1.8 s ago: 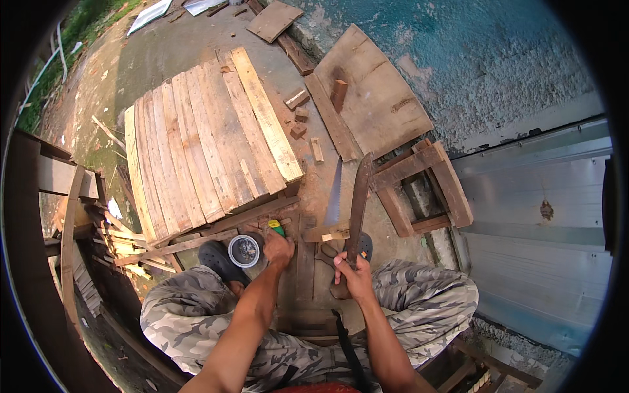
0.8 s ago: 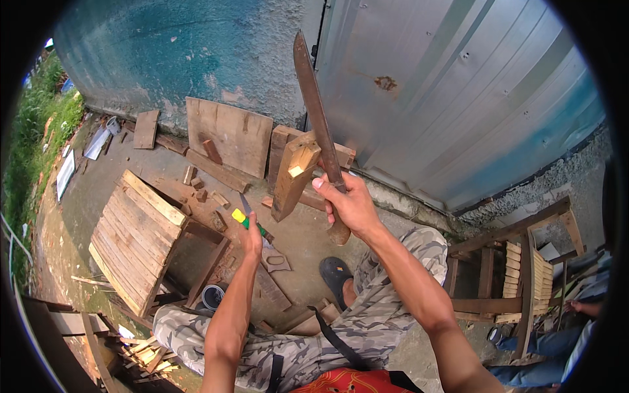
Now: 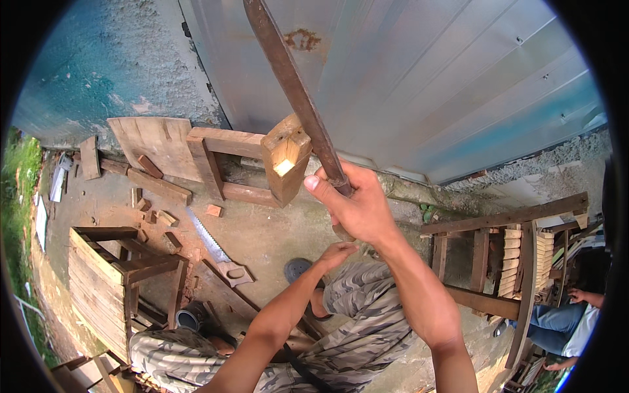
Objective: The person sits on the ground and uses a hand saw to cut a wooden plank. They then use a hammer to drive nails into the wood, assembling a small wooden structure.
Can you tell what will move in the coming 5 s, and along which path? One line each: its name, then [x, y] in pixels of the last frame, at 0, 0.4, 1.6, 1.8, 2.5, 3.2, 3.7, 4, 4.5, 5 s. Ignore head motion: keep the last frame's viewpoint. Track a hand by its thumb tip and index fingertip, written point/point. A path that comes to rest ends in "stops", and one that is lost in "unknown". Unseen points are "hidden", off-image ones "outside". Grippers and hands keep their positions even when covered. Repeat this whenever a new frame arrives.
long rusty machete: [307, 116] [217, 173] [175, 275] [195, 277] [187, 282] [190, 275] [185, 280] [189, 277] [178, 262] [186, 271]
notched wooden block: [286, 160] [218, 227] [188, 296] [200, 292] [193, 296] [196, 292] [194, 291] [200, 292] stops
left hand: [355, 246]/[353, 244] [241, 256]/[239, 250] [199, 303]/[184, 296] [209, 297]/[196, 289] [202, 302]/[190, 296] [204, 299]/[192, 291] [203, 299]/[192, 293] [202, 297]/[191, 291] [207, 302]/[195, 292] [207, 302]/[194, 291]
right hand: [308, 180]/[318, 189] [232, 227]/[246, 230] [204, 307]/[211, 304] [212, 300]/[224, 300] [207, 305]/[214, 299] [213, 298]/[221, 299] [210, 308]/[218, 309] [205, 308]/[216, 311] [191, 298]/[198, 292] [204, 300]/[210, 296]

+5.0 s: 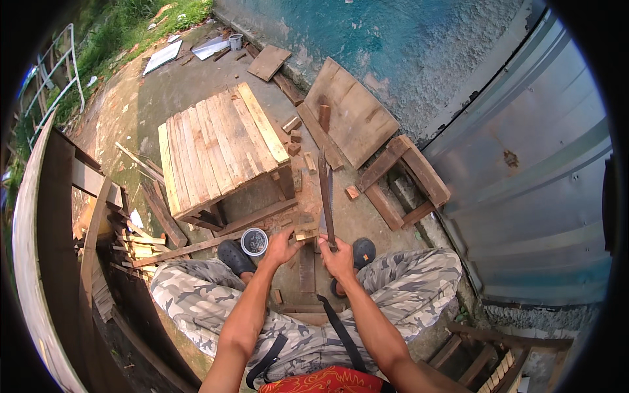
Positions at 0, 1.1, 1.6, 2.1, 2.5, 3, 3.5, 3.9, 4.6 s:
long rusty machete: [327, 208] [314, 216] [310, 217] [317, 215] [317, 221] [311, 226] [338, 200] [332, 201] [365, 215]
notched wooden block: [306, 233] [302, 229] [300, 226] [307, 226] [305, 230] [295, 228] [300, 231] [294, 234] [276, 227]
left hand: [303, 243]/[298, 227] [304, 236]/[296, 226] [304, 235]/[295, 223] [311, 236]/[303, 223] [306, 238]/[297, 225] [300, 237]/[292, 224] [301, 244]/[291, 229] [293, 244]/[281, 234] [291, 242]/[275, 229]
right hand: [320, 239]/[320, 241] [313, 246]/[315, 252] [312, 245]/[316, 251] [317, 248]/[319, 252] [316, 250]/[317, 257] [305, 257]/[308, 265] [316, 232]/[322, 229] [317, 234]/[317, 235] [347, 224]/[346, 224]

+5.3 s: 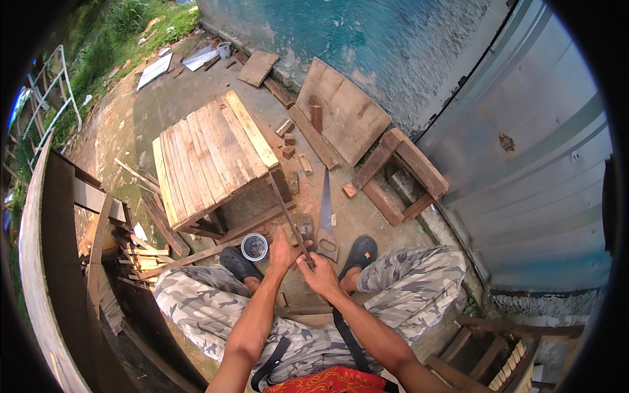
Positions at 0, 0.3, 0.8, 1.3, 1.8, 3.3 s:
long rusty machete: [294, 228] [296, 229] [313, 237] [293, 232] [289, 236] [358, 209]
notched wooden block: [295, 246] [294, 241] [301, 237] [302, 238] [302, 242] [318, 230]
left hand: [310, 244]/[287, 229] [306, 247]/[287, 229] [301, 255]/[288, 236] [304, 251]/[293, 233] [285, 233]/[296, 237] [310, 231]/[306, 218]
right hand: [298, 260]/[303, 261] [302, 259]/[311, 261] [305, 258]/[310, 267] [298, 265]/[311, 269] [289, 272]/[305, 276] [331, 245]/[343, 246]

